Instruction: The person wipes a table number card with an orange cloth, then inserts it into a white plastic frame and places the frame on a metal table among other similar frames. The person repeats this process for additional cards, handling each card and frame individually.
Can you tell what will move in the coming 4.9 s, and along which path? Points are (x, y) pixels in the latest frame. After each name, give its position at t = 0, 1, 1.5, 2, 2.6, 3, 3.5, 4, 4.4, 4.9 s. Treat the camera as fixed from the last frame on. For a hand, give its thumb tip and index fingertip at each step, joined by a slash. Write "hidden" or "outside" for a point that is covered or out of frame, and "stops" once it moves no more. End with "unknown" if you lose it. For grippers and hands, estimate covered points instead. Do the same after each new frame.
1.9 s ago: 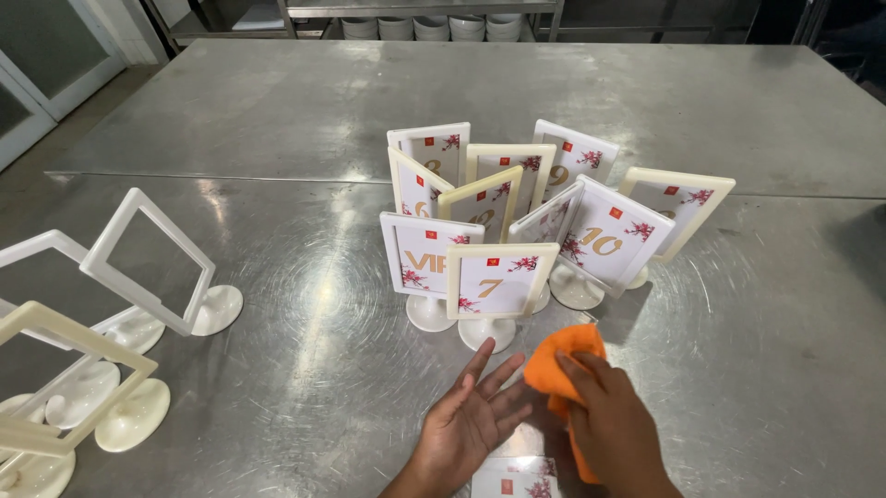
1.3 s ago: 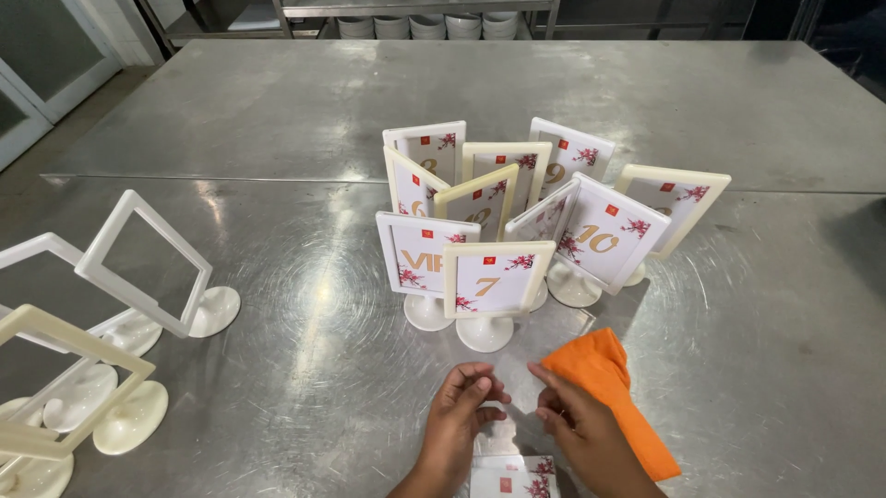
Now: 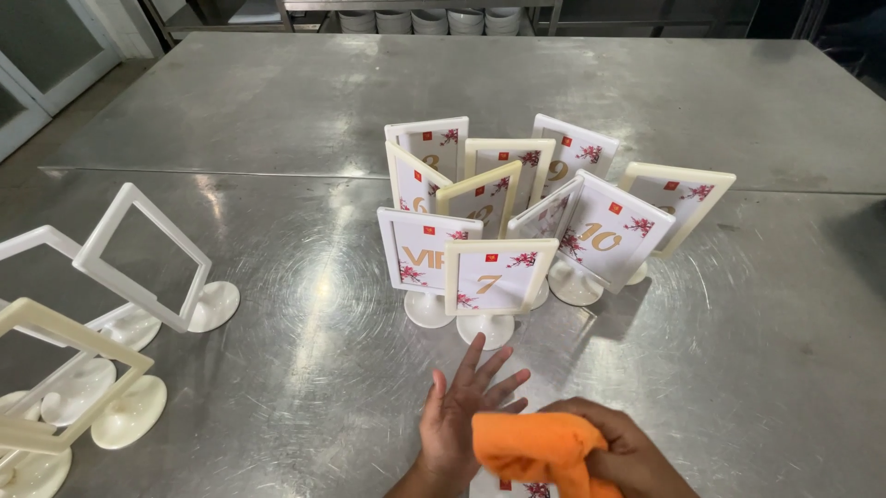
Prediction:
orange cloth: (543, 448) (496, 428) (506, 404) (537, 386) (540, 397) (552, 379) (542, 379) (530, 389) (519, 402) (516, 398)
clear plastic sheet: (479, 394) (485, 409) (494, 412) (512, 421) (514, 424) (515, 426) (504, 419) (483, 411) (472, 400) (467, 405)
left hand: (436, 371)/(485, 336) (450, 372)/(511, 348) (459, 376)/(523, 355) (478, 393)/(549, 381) (492, 408)/(567, 387) (477, 397)/(545, 387) (472, 379)/(536, 368) (448, 364)/(515, 347) (433, 359)/(497, 336) (417, 364)/(507, 343)
right hand: (572, 459)/(534, 415) (512, 454)/(490, 437) (523, 440)/(507, 410) (537, 415)/(531, 382) (550, 420)/(537, 387) (554, 406)/(545, 375) (555, 409)/(530, 378) (541, 419)/(514, 395) (535, 427)/(508, 404) (540, 426)/(507, 404)

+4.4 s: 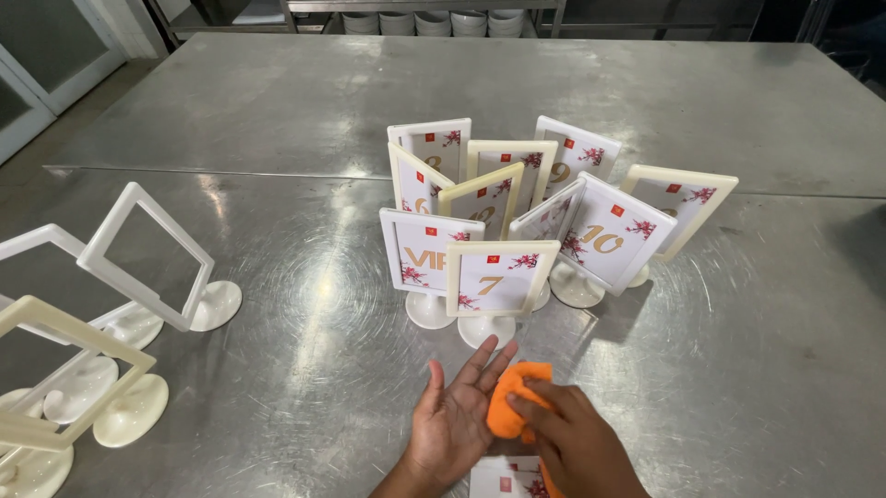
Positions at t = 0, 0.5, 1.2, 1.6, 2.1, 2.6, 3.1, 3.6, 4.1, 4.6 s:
orange cloth: (521, 404) (518, 400) (543, 395) (592, 390) (599, 417) stops
clear plastic sheet: (473, 401) (469, 406) (515, 422) (531, 413) (561, 423) (619, 329) hidden hidden hidden hidden
cream plastic sign frame: (498, 279) (498, 279) (498, 279) (498, 279) (498, 279) (498, 279) (498, 279) (493, 320) (526, 371) (525, 372)
number 7 card: (498, 281) (498, 281) (498, 281) (498, 281) (498, 281) (498, 281) (498, 281) (493, 323) (523, 368) (522, 369)
left hand: (435, 360)/(499, 337) (419, 365)/(509, 345) (489, 404)/(555, 397) (512, 414)/(521, 358) (535, 428)/(561, 411) (527, 421)/(523, 438) (459, 342)/(430, 295) (449, 343)/(462, 332) (457, 376)/(471, 360) (454, 376)/(469, 359)
right hand: (537, 430)/(509, 405) (542, 429)/(509, 406) (559, 421)/(533, 394) (593, 385)/(582, 351) (578, 385)/(572, 375) (616, 372)/(650, 310) (571, 353)/(582, 296) (533, 356)/(538, 319) (541, 370)/(540, 366) (545, 372)/(544, 364)

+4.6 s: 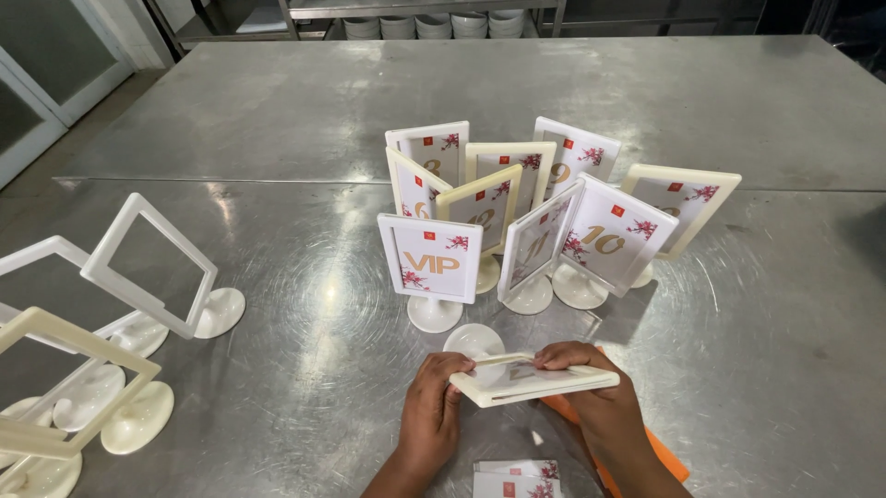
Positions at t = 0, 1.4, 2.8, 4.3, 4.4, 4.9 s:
clear plastic sheet: hidden (620, 362) (644, 335) (614, 351) (615, 351) (598, 356)
cream plastic sign frame: (526, 378) (480, 346) (508, 377) (516, 392) stops
number 7 card: (523, 375) (483, 332) (521, 368) (561, 371) stops
left hand: (456, 382)/(471, 364) (437, 359)/(423, 342) (459, 381)/(448, 369) (478, 399)/(460, 378) (473, 395)/(459, 377) (473, 393)/(454, 377)
right hand: (548, 377)/(546, 369) (602, 397)/(617, 326) (705, 347)/(715, 337) (651, 360)/(648, 330) (652, 360)/(653, 320) (644, 368)/(636, 314)

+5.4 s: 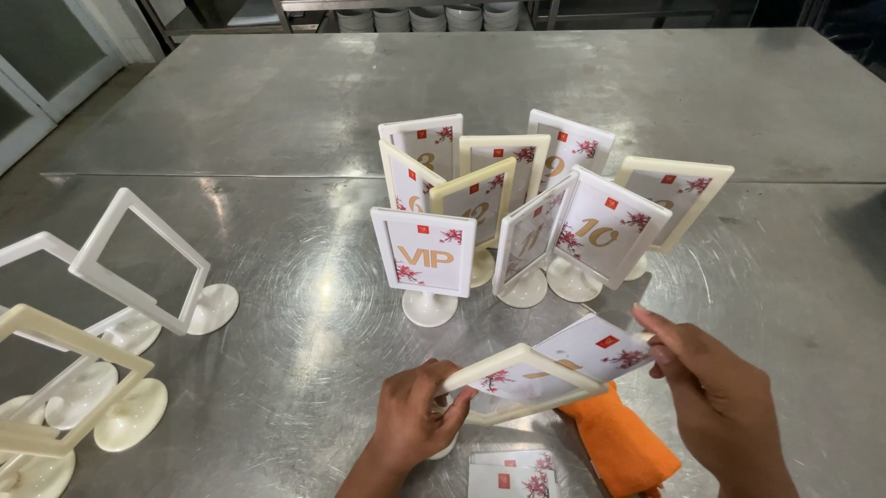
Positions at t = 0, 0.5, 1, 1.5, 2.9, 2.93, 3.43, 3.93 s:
clear plastic sheet: (592, 356) (540, 364) hidden hidden hidden hidden hidden hidden
cream plastic sign frame: (515, 386) (512, 375) (510, 352) (503, 358) (519, 342) (519, 342) (512, 341) (493, 275)
number 7 card: (561, 367) (534, 363) (511, 337) (500, 358) (515, 345) (514, 344) (508, 343) (492, 278)
left hand: (472, 389)/(456, 373) (465, 394)/(455, 370) (469, 367)/(465, 349) (467, 373)/(475, 355) (477, 365)/(483, 353) (475, 364)/(482, 351) (459, 362)/(461, 350) (479, 366)/(438, 301)
right hand: (664, 355)/(643, 314) (610, 355)/(593, 310) (532, 362)/(530, 344) (529, 372)/(541, 343) (539, 362)/(535, 355) (536, 362)/(532, 352) (545, 364)/(535, 344) (522, 346)/(539, 291)

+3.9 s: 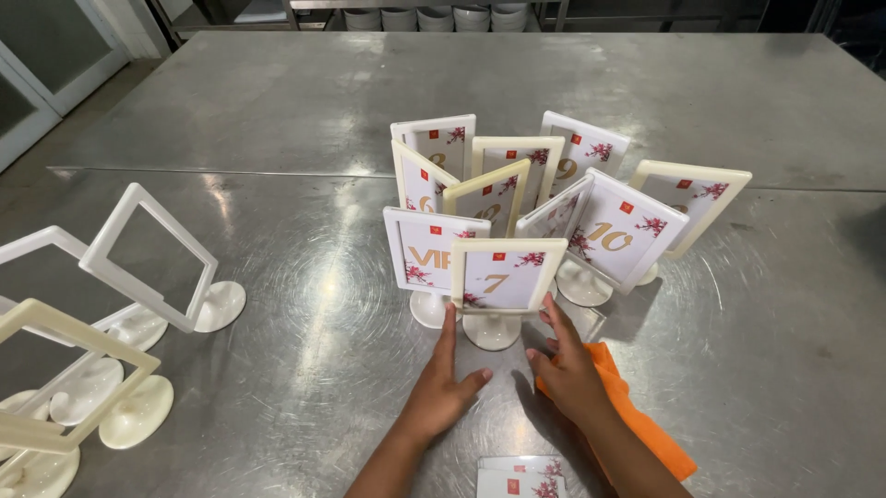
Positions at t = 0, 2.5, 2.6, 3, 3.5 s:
orange cloth: (620, 418) (652, 412) (652, 409) (669, 437) (669, 437)
empty white plastic sign frame: hidden hidden (297, 410) (524, 367) (473, 354)
right hand: (532, 348)/(550, 293) (635, 473)/(641, 420) (621, 467)/(638, 408) (563, 430)/(560, 374) (507, 403)/(535, 348)

